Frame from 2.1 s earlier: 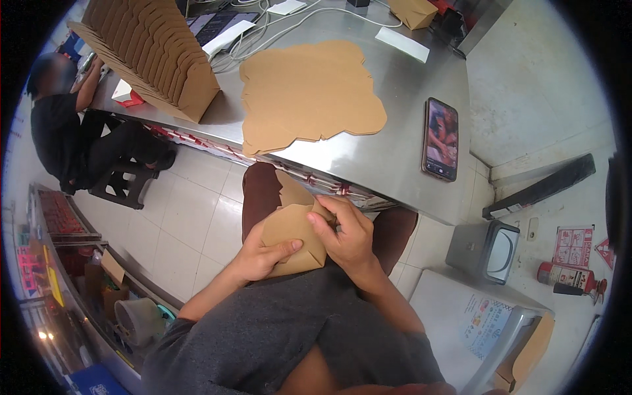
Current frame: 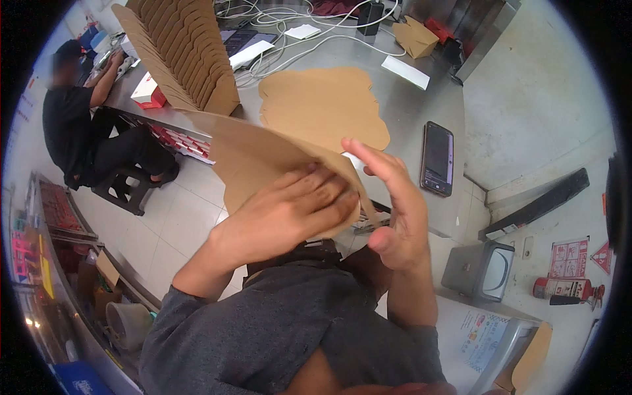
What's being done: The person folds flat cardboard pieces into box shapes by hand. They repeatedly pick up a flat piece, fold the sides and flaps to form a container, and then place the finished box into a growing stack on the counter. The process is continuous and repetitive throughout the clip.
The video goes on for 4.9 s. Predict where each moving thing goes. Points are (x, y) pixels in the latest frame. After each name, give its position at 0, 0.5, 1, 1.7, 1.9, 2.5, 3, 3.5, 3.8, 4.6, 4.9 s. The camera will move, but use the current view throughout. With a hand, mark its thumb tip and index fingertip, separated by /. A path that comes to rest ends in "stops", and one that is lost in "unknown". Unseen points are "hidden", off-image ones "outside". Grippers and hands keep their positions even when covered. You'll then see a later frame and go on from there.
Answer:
brown cardboard takeout box: (281, 168) (309, 145) (320, 131) (309, 160) (300, 154) (322, 164) (320, 150) (318, 151) stops
left hand: (320, 226)/(345, 203) (324, 199)/(338, 136) (310, 134)/(325, 111) (345, 153)/(363, 146) (331, 146)/(358, 141) (321, 154)/(333, 140) (336, 181)/(348, 150) (333, 174)/(345, 149) (329, 173)/(338, 158) (321, 169)/(326, 155) (324, 175)/(329, 160)
right hand: (357, 244)/(360, 147) (370, 172)/(365, 144) (372, 166)/(374, 136) (356, 174)/(364, 146) (345, 178)/(350, 146) (342, 184)/(359, 180) (357, 174)/(385, 159) (349, 170)/(387, 136) (341, 176)/(367, 155) (342, 176)/(356, 175) (346, 177)/(357, 178)

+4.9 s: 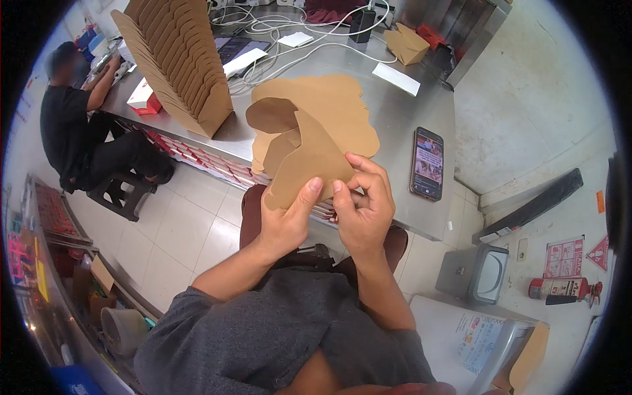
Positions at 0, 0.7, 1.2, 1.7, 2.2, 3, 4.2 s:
brown cardboard takeout box: (303, 158) (306, 160) (315, 168) (327, 220) (317, 233) (313, 249) (303, 214)
left hand: (314, 180)/(319, 166) (312, 181)/(320, 166) (338, 213)/(345, 184) (312, 276)/(326, 258) (300, 212)/(318, 170) (325, 228)/(330, 209) (315, 212)/(308, 193)
right hand: (335, 182)/(347, 183) (334, 187)/(352, 176) (354, 188)/(349, 145) (344, 246)/(353, 164) (354, 238)/(355, 230) (330, 219)/(326, 223) (321, 208)/(334, 174)

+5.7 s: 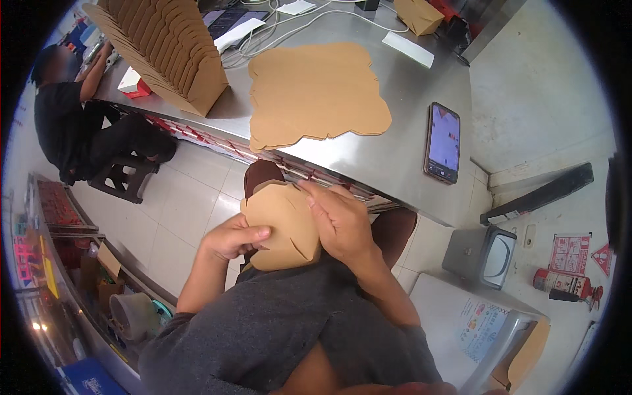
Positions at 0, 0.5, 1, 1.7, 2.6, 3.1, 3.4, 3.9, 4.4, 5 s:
brown cardboard takeout box: (284, 227) (293, 231) (300, 226) (305, 231) (301, 232) (303, 231) (298, 218) (285, 183) (276, 149) (186, 159)
left hand: (265, 225)/(281, 212) (284, 223)/(298, 207) (304, 221)/(310, 200) (307, 232)/(315, 217) (304, 229)/(305, 208) (305, 235)/(306, 210) (297, 216)/(296, 187) (151, 196)/(176, 148) (271, 169)/(249, 125) (163, 181)/(162, 152)
right hand: (311, 201)/(306, 184) (317, 213)/(309, 188) (329, 212)/(327, 201) (321, 211)/(334, 199) (320, 213)/(310, 205) (325, 217)/(313, 198) (304, 239)/(315, 180) (296, 216)/(338, 123) (286, 194)/(301, 124) (204, 182)/(230, 85)

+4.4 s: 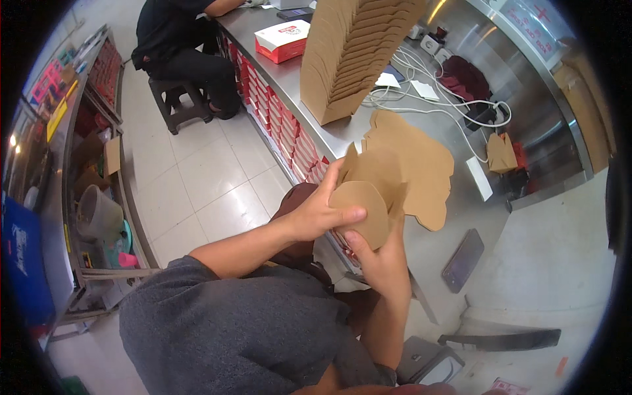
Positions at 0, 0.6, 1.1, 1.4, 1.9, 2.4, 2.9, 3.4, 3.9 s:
brown cardboard takeout box: (367, 196) (295, 148) (252, 130) (271, 136) (301, 145) (311, 135) (332, 105) hidden hidden
stack of nested brown cardboard boxes: (355, 51) (355, 51) (354, 41) (393, 47) (414, 71) (402, 85) (400, 57) (388, 38) (361, 56)
left hand: (364, 210)/(354, 161) (266, 148)/(271, 123) (213, 134)/(243, 116) (234, 133)/(264, 119) (268, 130)/(286, 102) (279, 122)/(300, 104) (318, 117)/(310, 94) (348, 132)/(312, 71) (337, 127)/(299, 77)
right hand: (351, 232)/(393, 191) (311, 181)/(371, 125) (336, 79)/(404, 52) (366, 84)/(431, 55) (375, 121)/(441, 87) (351, 134)/(396, 101) (360, 91)/(430, 70) (348, 95)/(416, 70) (488, 272)/(485, 267)

